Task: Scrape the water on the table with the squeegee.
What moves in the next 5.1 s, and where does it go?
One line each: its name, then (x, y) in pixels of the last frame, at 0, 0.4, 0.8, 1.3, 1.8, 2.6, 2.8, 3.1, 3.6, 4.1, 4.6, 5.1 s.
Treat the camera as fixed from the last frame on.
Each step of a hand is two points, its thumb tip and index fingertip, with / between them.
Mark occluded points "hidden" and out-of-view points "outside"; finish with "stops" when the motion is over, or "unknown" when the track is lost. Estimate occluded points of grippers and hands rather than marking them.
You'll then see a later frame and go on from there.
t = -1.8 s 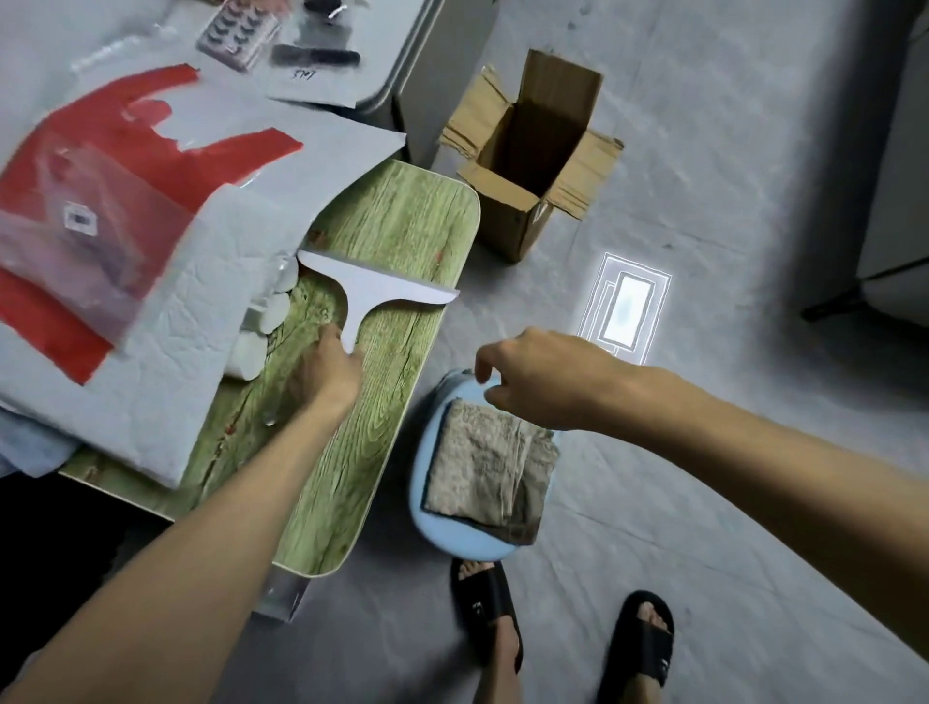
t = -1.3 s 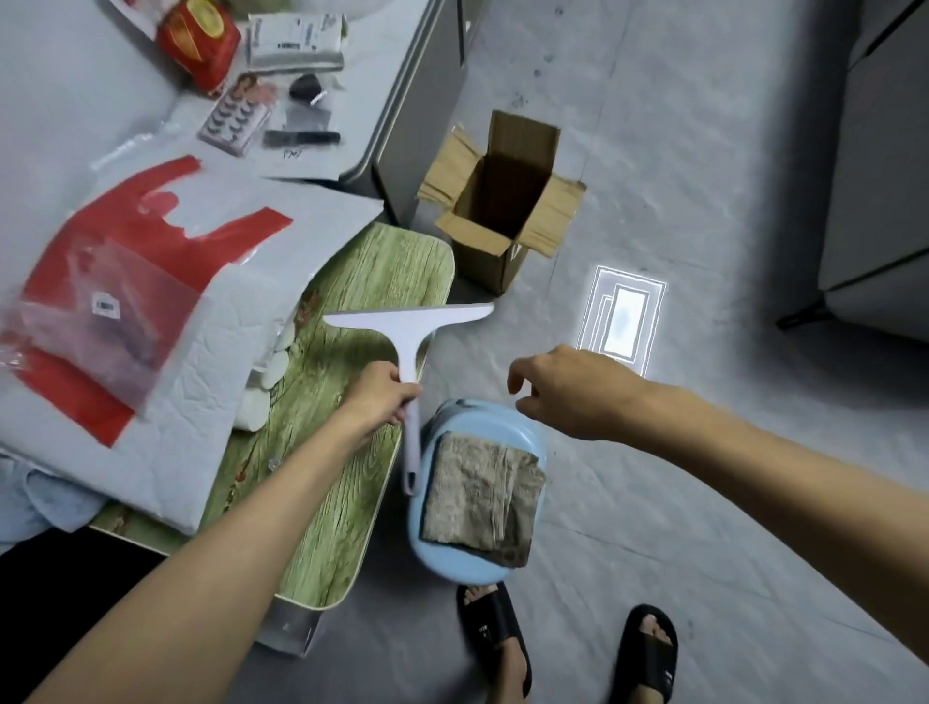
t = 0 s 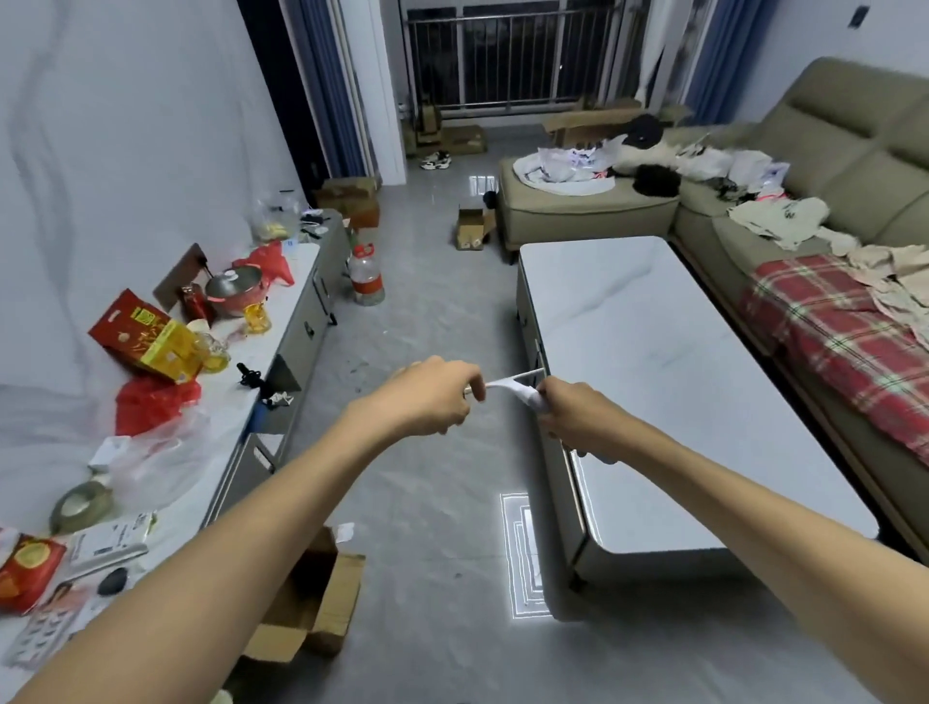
white plastic squeegee: (520, 389) (547, 282) (579, 215) (578, 157) (602, 153) (653, 210) (652, 212) (646, 221) (653, 217) (642, 227) (660, 229) (675, 232)
left hand: (457, 397)/(479, 401) (512, 268)/(509, 271) (551, 204)/(550, 205) (557, 148)/(555, 152) (582, 147)/(578, 148) (594, 232)/(603, 234) (594, 238)/(605, 238) (594, 241)/(604, 243) stops
right hand: (548, 410)/(547, 410) (568, 285)/(571, 291) (599, 227)/(596, 233) (590, 171)/(589, 179) (611, 169)/(610, 173) (649, 220)/(657, 219) (650, 223)/(658, 221) (644, 233)/(651, 230) (651, 227)/(658, 226) (637, 237)/(645, 236) (651, 243)/(662, 241) (667, 244)/(678, 245)

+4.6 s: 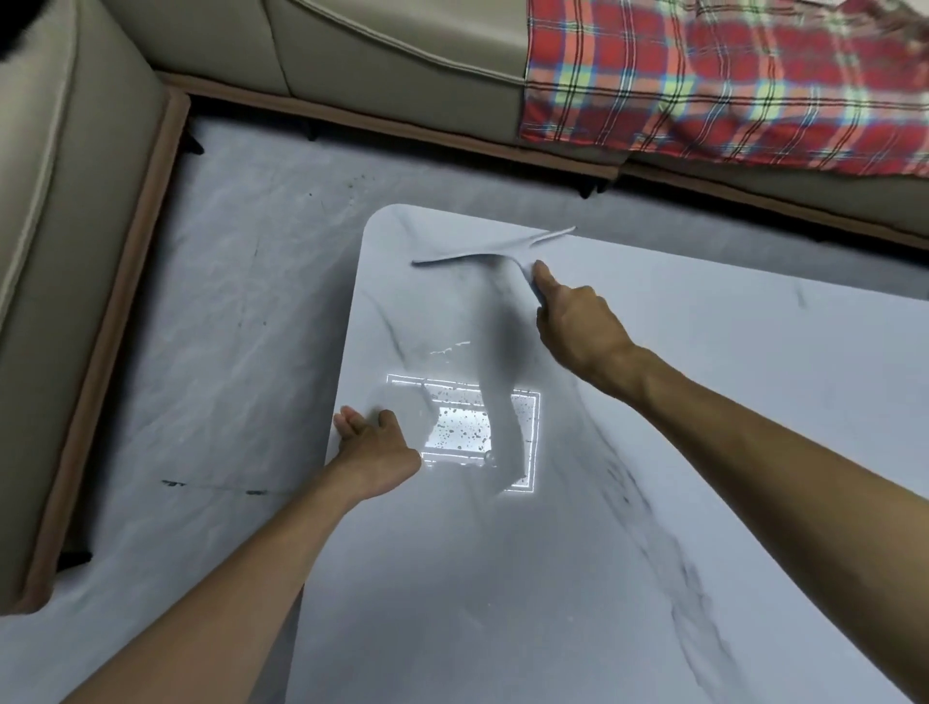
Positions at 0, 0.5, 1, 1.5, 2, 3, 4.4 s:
white plastic squeegee: (520, 257) (586, 232) (570, 335) (435, 298) (443, 365) (374, 491) (462, 572)
left hand: (397, 454)/(379, 414) (397, 453)/(378, 412) (394, 452)/(383, 420) (384, 465)/(380, 430) (327, 454)/(317, 448) (302, 500)/(301, 476) (306, 596)/(300, 582)
right hand: (558, 318)/(542, 268) (606, 282)/(599, 242) (597, 363)/(585, 349) (477, 333)/(458, 298) (485, 400)/(457, 364) (435, 494)/(397, 472) (514, 578)/(475, 551)

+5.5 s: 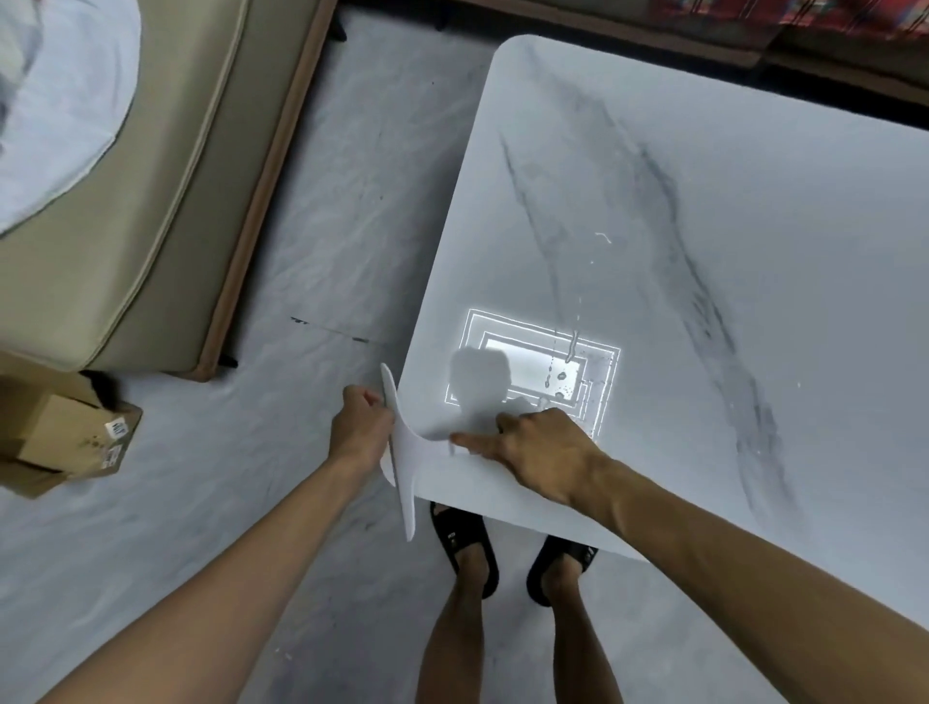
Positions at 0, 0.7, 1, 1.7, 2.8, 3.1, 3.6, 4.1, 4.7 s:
white plastic squeegee: (427, 450) (464, 465) (591, 452) (427, 464) (534, 464) (567, 407) (739, 361) (521, 317) (695, 237)
left hand: (382, 413)/(377, 402) (412, 432)/(408, 418) (454, 454)/(454, 433) (374, 417)/(375, 404) (472, 424)/(472, 420) (487, 440)/(484, 435) (536, 392)/(533, 382) (472, 338)/(469, 330) (524, 314)/(535, 309)
right hand: (503, 440)/(447, 428) (552, 453)/(493, 439) (690, 461)/(621, 441) (495, 454)/(447, 439) (602, 453)/(550, 441) (645, 405)/(593, 382) (819, 381)/(773, 351) (595, 307)/(543, 292) (760, 238)/(721, 220)

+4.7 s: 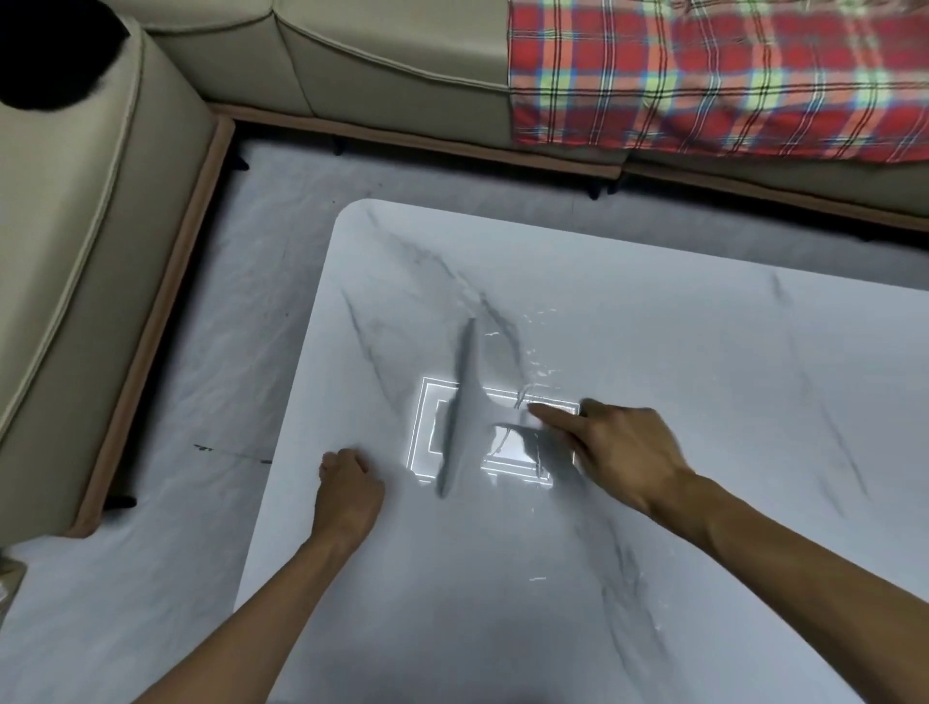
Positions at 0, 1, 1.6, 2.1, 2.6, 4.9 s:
white plastic squeegee: (496, 414) (504, 408) (542, 242) (599, 339) (607, 267) (651, 256)
left hand: (363, 482)/(369, 480) (402, 462)/(377, 453) (447, 416)/(433, 401) (442, 402)/(425, 383) (441, 403)/(429, 392) unknown
right hand: (552, 416)/(522, 393) (571, 418)/(531, 391) (575, 270)/(563, 253) (651, 373)/(627, 344) (641, 321)/(625, 284) (686, 293)/(669, 263)

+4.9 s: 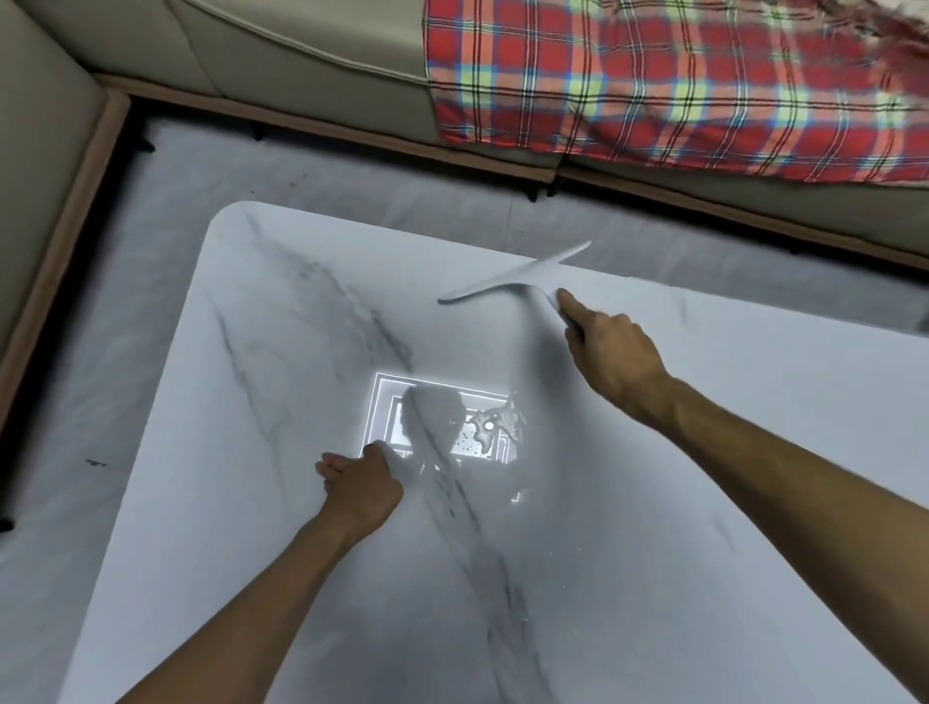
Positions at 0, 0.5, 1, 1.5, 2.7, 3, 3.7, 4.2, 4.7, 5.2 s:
white plastic squeegee: (541, 283) (590, 347) (594, 391) (503, 326) (491, 483) (547, 516) (523, 569) (336, 684) (529, 667) outside
right hand: (575, 325)/(561, 291) (631, 386)/(618, 344) (621, 452)/(611, 400) (532, 377)/(526, 340) (566, 531)/(531, 489) (609, 557)/(580, 511) (596, 592)/(565, 552) (399, 682)/(363, 656) (608, 700)/(574, 655) outside

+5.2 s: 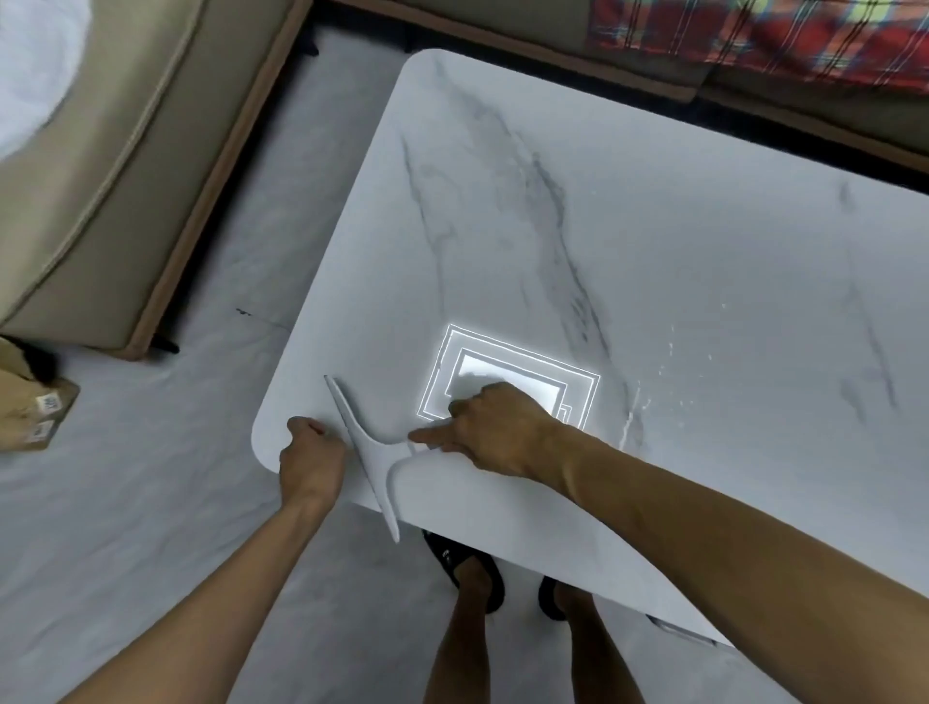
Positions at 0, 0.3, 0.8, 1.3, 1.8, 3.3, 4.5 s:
white plastic squeegee: (390, 454) (423, 386) (657, 405) (527, 498) (654, 517) (622, 464) (815, 547)
left hand: (321, 442)/(320, 436) (349, 458)/(349, 447) (441, 466)/(455, 450) (442, 510)/(448, 497) (468, 527)/(472, 516) (490, 539)/(491, 516) (566, 523)/(551, 494)
right hand: (446, 432)/(410, 426) (494, 377)/(463, 364) (728, 434)/(701, 404) (600, 502)/(563, 479) (734, 534)/(689, 497) (700, 471)/(660, 449) (894, 577)/(853, 547)

